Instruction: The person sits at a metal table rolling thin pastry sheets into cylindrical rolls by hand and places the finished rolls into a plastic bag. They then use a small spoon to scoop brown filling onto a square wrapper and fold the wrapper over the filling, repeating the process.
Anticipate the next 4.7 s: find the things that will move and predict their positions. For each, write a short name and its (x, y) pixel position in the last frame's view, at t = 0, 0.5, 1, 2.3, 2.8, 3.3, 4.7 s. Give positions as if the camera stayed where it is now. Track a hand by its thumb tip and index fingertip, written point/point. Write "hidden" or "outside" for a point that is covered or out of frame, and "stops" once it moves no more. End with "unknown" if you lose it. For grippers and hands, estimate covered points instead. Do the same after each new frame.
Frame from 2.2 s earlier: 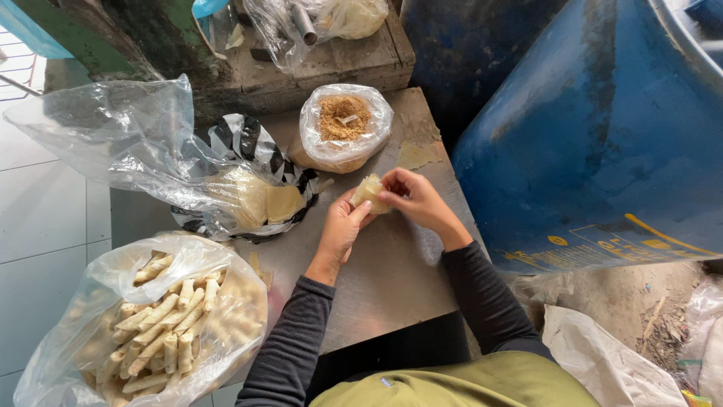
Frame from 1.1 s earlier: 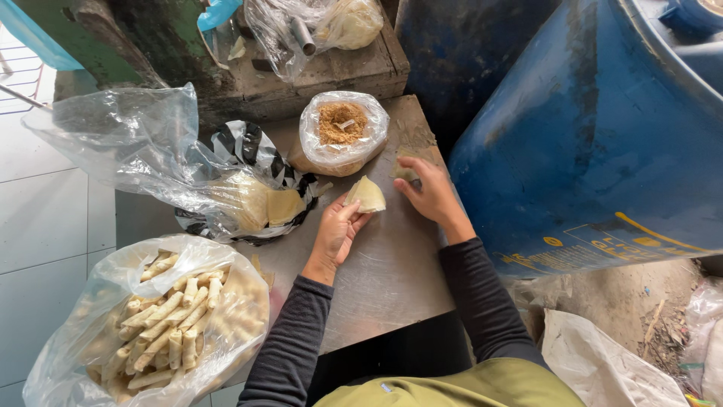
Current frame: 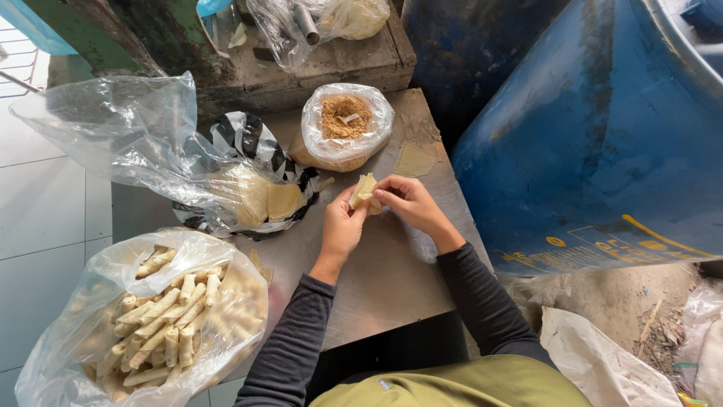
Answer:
left hand: (370, 199)/(370, 182) (369, 196)/(366, 178) (366, 198)/(361, 179) (363, 199)/(363, 178) (358, 195)/(360, 184) (352, 195)/(356, 188) (367, 199)/(369, 185)
right hand: (376, 193)/(373, 194) (377, 192)/(373, 193) (375, 197)/(370, 193) (375, 193)/(373, 190) (376, 192)/(374, 188) (414, 172)/(408, 168) (377, 195)/(383, 194)

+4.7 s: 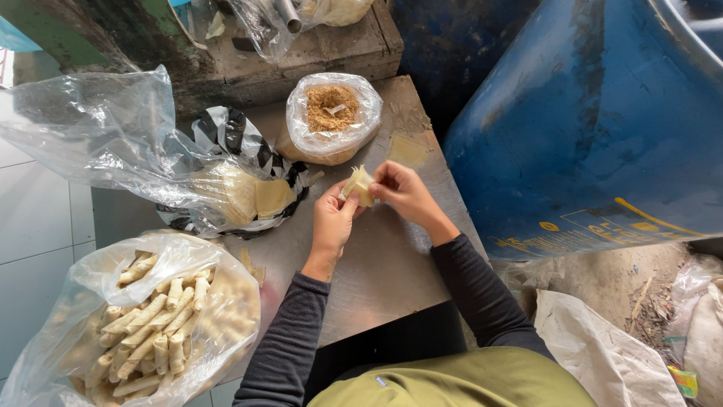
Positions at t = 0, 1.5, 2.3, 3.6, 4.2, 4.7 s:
right hand: (369, 187)/(375, 185) (418, 154)/(416, 152) (404, 170)/(404, 169) (407, 166)/(405, 167) (406, 171)/(400, 162) (380, 185)/(377, 186)

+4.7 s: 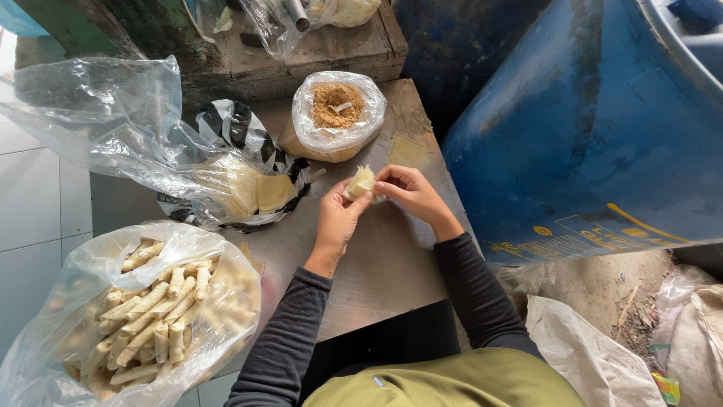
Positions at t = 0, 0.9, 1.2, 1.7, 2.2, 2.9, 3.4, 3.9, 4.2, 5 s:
thin square pastry sheet: hidden hidden hidden hidden (415, 157) (404, 168) hidden hidden hidden hidden
left hand: (368, 192)/(365, 176) (353, 189)/(354, 179) (356, 192)/(362, 177) (369, 195)/(369, 177) (357, 190)/(354, 184) (355, 190)/(356, 183) (370, 204)/(376, 182) (367, 197)/(371, 181) (367, 200)/(373, 179) (353, 188)/(357, 180)
right hand: (378, 186)/(375, 187) (414, 173)/(408, 171) (411, 179)/(401, 169) (377, 190)/(374, 187) (424, 149)/(422, 149) (413, 180)/(408, 176) (379, 206)/(381, 189) (373, 201)/(376, 191) (371, 196)/(374, 188) (412, 160)/(410, 156)

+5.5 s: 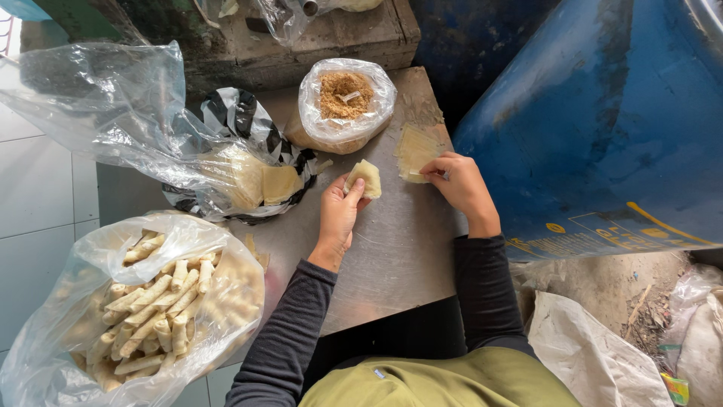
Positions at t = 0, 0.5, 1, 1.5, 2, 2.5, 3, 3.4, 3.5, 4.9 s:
stack of thin pastry sheets: (364, 179) (374, 179) (376, 182) (371, 183) (369, 182) (370, 182) (369, 182) (392, 181) (410, 178) (421, 175)
thin square pastry sheet: hidden hidden hidden (421, 164) (435, 158) (439, 150) (418, 170) (419, 176) hidden hidden
left hand: (361, 180)/(367, 172) (374, 193)/(379, 168) (385, 191)/(384, 174) (371, 183)/(374, 173) (371, 184)/(374, 174) (371, 183)/(375, 173) (370, 183)/(375, 174) (387, 181)/(395, 171) (401, 179)/(408, 168) (272, 175)/(261, 156)
right hand: (428, 177)/(424, 169) (412, 184)/(418, 171) (390, 184)/(387, 183) (435, 163)/(431, 158) (448, 152)/(443, 151) (442, 158)/(442, 153) (425, 183)/(423, 175) (427, 164)/(419, 162) (425, 167)/(416, 167) (432, 151)/(443, 141)

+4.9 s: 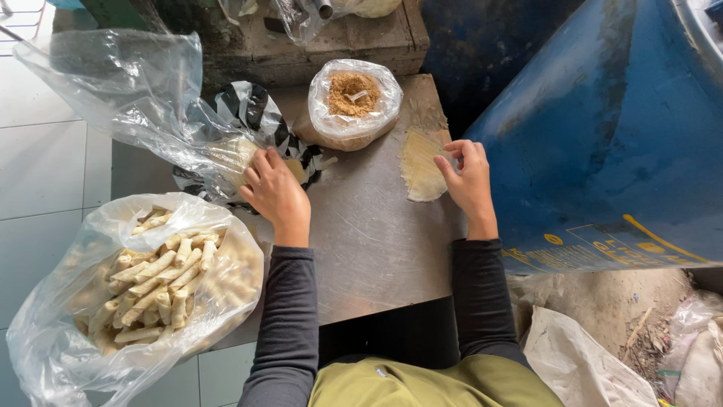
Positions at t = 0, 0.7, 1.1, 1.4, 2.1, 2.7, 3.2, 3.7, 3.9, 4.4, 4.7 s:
stack of thin pastry sheets: (291, 172) (353, 183) (375, 192) (384, 188) (385, 190) (387, 191) (387, 192) (389, 194) (390, 195) (403, 203) (406, 201)
thin square pastry sheet: hidden hidden hidden hidden (460, 155) (423, 185) (423, 187) (422, 190) (420, 189) hidden hidden
left hand: (279, 171)/(270, 153) (341, 164)/(345, 162) (371, 180)/(377, 177) (377, 186)/(383, 173) (380, 183)/(382, 170) (382, 186)/(384, 171) (382, 185)/(384, 172) (384, 189)/(387, 174) (385, 189)/(388, 174) (402, 217)/(404, 181) (403, 203)/(404, 182)
right hand: (436, 158)/(448, 149) (402, 181)/(408, 166) (387, 197)/(386, 190) (398, 178)/(392, 175) (460, 160)/(460, 155) (433, 195)/(427, 191) (438, 190)/(433, 183) (432, 197)/(428, 194) (427, 199)/(424, 195) (410, 211)/(411, 203) (416, 207)/(413, 203)

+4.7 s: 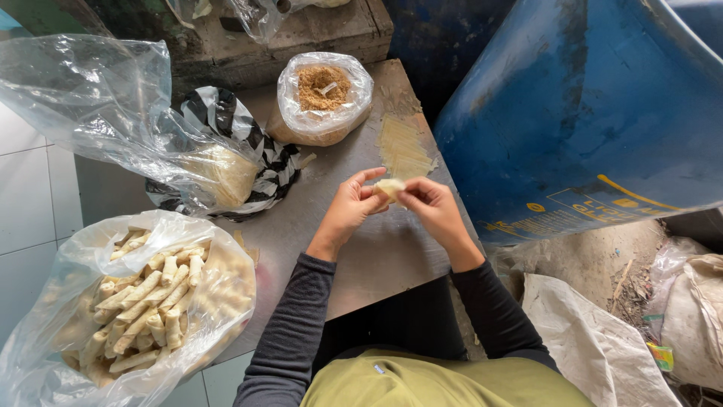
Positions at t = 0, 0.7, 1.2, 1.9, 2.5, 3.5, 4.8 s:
stack of thin pastry sheets: (389, 190) (397, 186) (390, 194) (396, 197) (386, 198) (369, 178) (382, 178)
thin square pastry sheet: hidden hidden hidden hidden (436, 173) (404, 176) hidden
left hand: (386, 192)/(384, 171) (378, 185)/(375, 165) (391, 188)/(392, 184) (393, 200)/(396, 186) (380, 185)/(380, 175) (364, 172)/(360, 158) (374, 170)/(385, 160)
right hand: (400, 195)/(396, 191) (432, 177)/(426, 172) (408, 192)/(396, 183) (412, 185)/(409, 187) (448, 163)/(442, 161) (415, 179)/(410, 175) (395, 195)/(399, 186)

